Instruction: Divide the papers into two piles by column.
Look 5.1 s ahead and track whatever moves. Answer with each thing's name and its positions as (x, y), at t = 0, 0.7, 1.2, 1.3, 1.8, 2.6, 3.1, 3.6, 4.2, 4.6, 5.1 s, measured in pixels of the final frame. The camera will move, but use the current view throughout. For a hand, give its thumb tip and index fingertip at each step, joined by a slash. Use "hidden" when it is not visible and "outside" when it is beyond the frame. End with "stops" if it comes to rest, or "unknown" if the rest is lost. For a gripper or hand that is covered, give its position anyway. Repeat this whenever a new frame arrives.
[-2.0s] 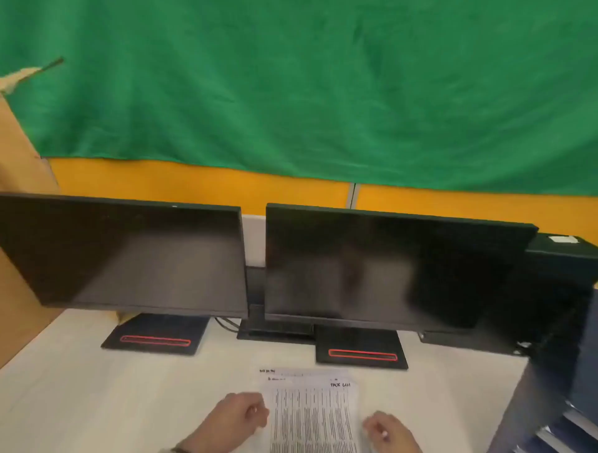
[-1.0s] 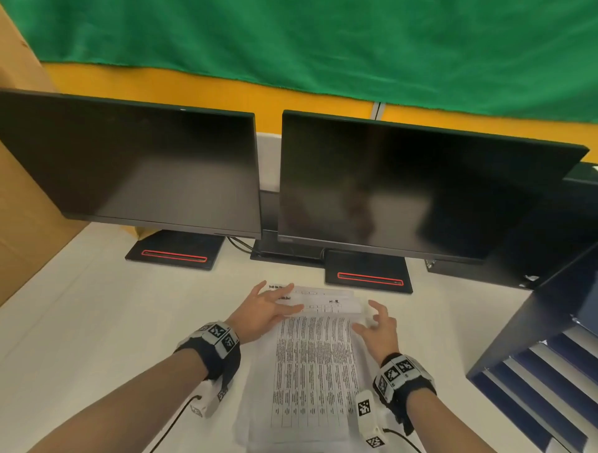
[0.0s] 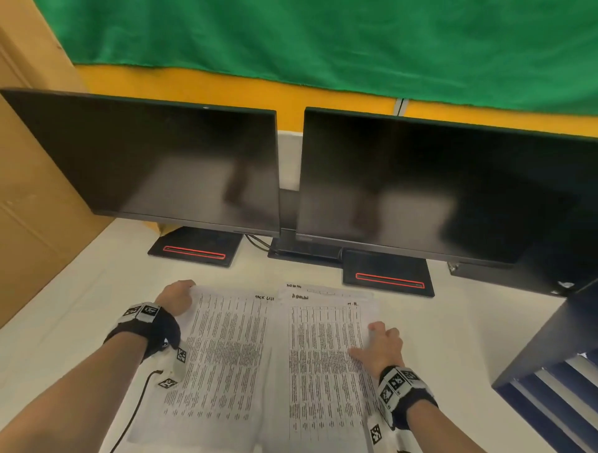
printed sheet headed Task List: hidden hidden hidden hidden hidden hidden (339, 310) (339, 307) (268, 333) (210, 368) (197, 348)
stack of printed papers: (324, 369) (324, 369) (329, 381) stops
left hand: (185, 293)/(190, 282) (302, 327)/(303, 301) (307, 316)/(309, 323) (308, 315)/(315, 314) (301, 294)/(297, 299) (289, 298)/(294, 294) (305, 302)/(309, 305) (307, 292)/(304, 290) (248, 277)/(250, 283) (175, 307)/(171, 300) (303, 302)/(308, 299)
right hand: (350, 348)/(369, 328) (353, 355)/(377, 328) (365, 332)/(368, 320) (365, 332)/(364, 329) (366, 332)/(363, 331) (369, 332)/(359, 332) (376, 334)/(365, 324) (379, 333)/(370, 330) (387, 334)/(375, 324) (373, 330)/(364, 324) (367, 332)/(360, 327)

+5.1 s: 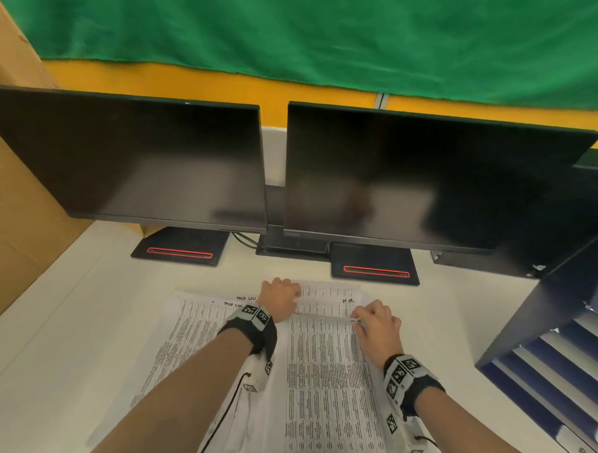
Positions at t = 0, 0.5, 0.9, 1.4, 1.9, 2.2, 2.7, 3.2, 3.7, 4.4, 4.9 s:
printed sheet headed Task List: hidden hidden hidden hidden hidden (334, 305) (329, 304) (334, 301) (307, 259) (212, 374) (189, 351)
stack of printed papers: (325, 375) (325, 375) (327, 374) (327, 377) (328, 377) (327, 376) (327, 377) (334, 376) (339, 377) (330, 373) (331, 378)
left hand: (294, 297)/(298, 294) (309, 295)/(306, 298) (290, 285)/(288, 288) (299, 293)/(305, 300) (299, 297)/(300, 300) (310, 303)/(304, 310) (299, 287)/(294, 287) (314, 289)/(311, 279) (270, 212)/(271, 200) (212, 278)/(205, 257) (300, 297)/(304, 287)
right hand: (357, 323)/(350, 318) (360, 321)/(354, 321) (362, 317)/(353, 310) (366, 331)/(354, 317) (364, 343)/(354, 329) (361, 329)/(349, 323) (364, 330)/(350, 322) (375, 327)/(361, 319) (383, 323)/(371, 317) (365, 327)/(347, 301) (364, 336)/(353, 326)

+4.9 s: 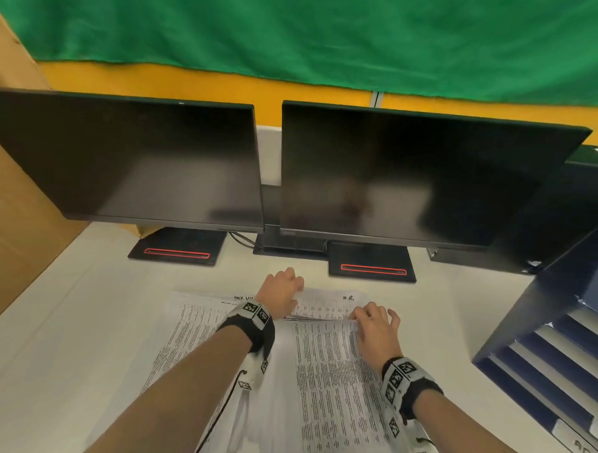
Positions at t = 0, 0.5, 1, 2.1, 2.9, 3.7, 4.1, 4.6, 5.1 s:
printed sheet headed Task List: hidden hidden hidden hidden hidden hidden (324, 303) (261, 316) (199, 379)
stack of printed papers: (329, 375) (329, 374) (328, 373) (328, 373) (328, 375) (328, 377) (330, 377) (342, 377) (328, 376)
left hand: (298, 296)/(302, 286) (291, 297)/(297, 292) (275, 290)/(281, 284) (295, 298)/(294, 298) (284, 306)/(292, 297) (300, 304)/(299, 295) (293, 310)/(296, 294) (245, 270)/(246, 269) (185, 291)/(177, 267)
right hand: (362, 333)/(350, 323) (359, 329)/(351, 320) (357, 322)/(349, 323) (352, 316)/(344, 296) (353, 330)/(345, 323) (358, 343)/(340, 330) (365, 333)/(346, 320) (379, 320)/(366, 313) (351, 324)/(341, 311)

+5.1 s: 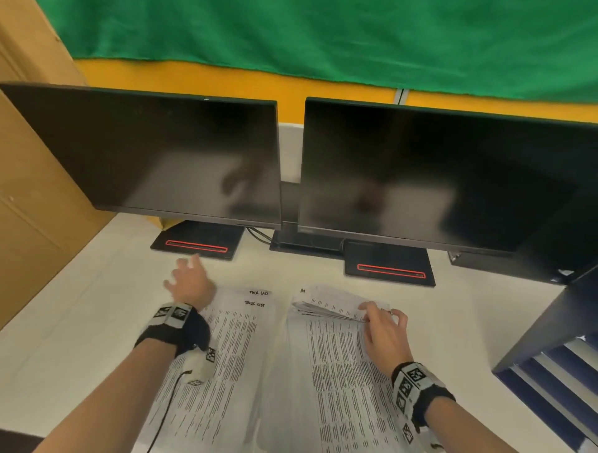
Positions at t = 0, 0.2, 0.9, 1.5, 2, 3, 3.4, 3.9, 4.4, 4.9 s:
printed sheet headed Task List: (215, 369) (203, 343) stops
printed sheet headed Task List: hidden hidden hidden hidden hidden (344, 308) (343, 311) (344, 309) (361, 288) (246, 295)
stack of printed papers: (341, 375) (342, 377) (342, 378) (344, 382) (346, 381) (346, 381) (346, 382) (347, 382) (353, 382) (354, 379)
left hand: (203, 283)/(197, 259) (296, 281)/(305, 264) (321, 309)/(319, 311) (304, 293)/(307, 287) (325, 300)/(320, 305) (317, 293)/(320, 286) (314, 295)/(316, 292) (323, 297)/(324, 293) (340, 264)/(341, 264) (222, 228)/(208, 239)
right hand: (366, 325)/(356, 311) (364, 338)/(355, 328) (369, 335)/(363, 327) (374, 336)/(363, 329) (377, 339)/(364, 331) (372, 341)/(359, 329) (370, 341)/(358, 328) (374, 343)/(364, 332) (390, 338)/(379, 329) (386, 336)/(374, 328)

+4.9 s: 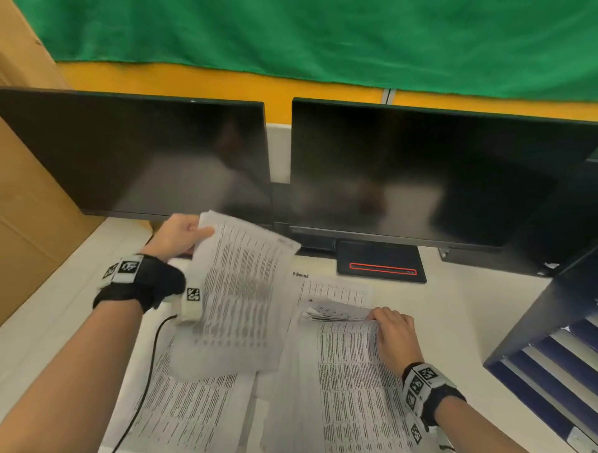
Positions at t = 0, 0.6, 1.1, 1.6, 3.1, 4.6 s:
printed sheet headed Task List: (238, 297) (279, 286) (316, 284) (323, 283) (221, 355) (197, 339)
stack of printed papers: (348, 377) (341, 372) (345, 374) (342, 376) (336, 368) (341, 372)
left hand: (213, 230)/(198, 242) (247, 234)/(252, 243) (293, 271)/(297, 269) (292, 286)/(294, 286) (229, 272)/(219, 254) (305, 279)/(307, 275)
right hand: (379, 333)/(367, 326) (362, 319)/(358, 313) (373, 319)/(363, 310) (373, 325)/(364, 322) (356, 319)/(347, 314) (354, 329)/(355, 320)

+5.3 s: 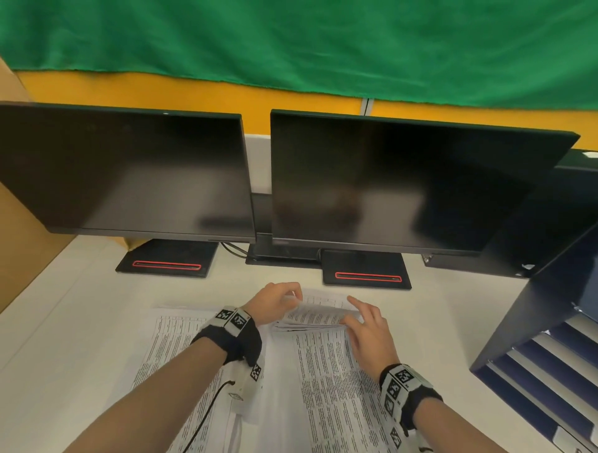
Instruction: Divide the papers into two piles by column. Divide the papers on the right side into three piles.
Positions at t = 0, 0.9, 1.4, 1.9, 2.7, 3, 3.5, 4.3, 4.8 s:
printed sheet headed Task List: (176, 360) (176, 360) (176, 360) (176, 360) (176, 360) (176, 360) (176, 360) (176, 360) (140, 381)
stack of printed papers: (330, 383) (333, 383) (331, 385) (328, 382) (340, 384) (346, 386) (345, 371) (338, 379) (329, 375)
left hand: (297, 299)/(299, 305) (289, 290)/(285, 292) (282, 285)/(283, 283) (289, 306)/(289, 301) (299, 311)/(287, 298) (298, 305)/(293, 307) (312, 319)/(292, 298) (289, 330)/(291, 319) (217, 372)/(206, 336)
right hand: (346, 335)/(340, 327) (355, 324)/(344, 322) (353, 327)/(343, 322) (348, 320)/(339, 318) (356, 328)/(347, 328) (364, 328)/(357, 330) (370, 311)/(358, 300) (373, 350)/(381, 347) (373, 347)/(374, 339)

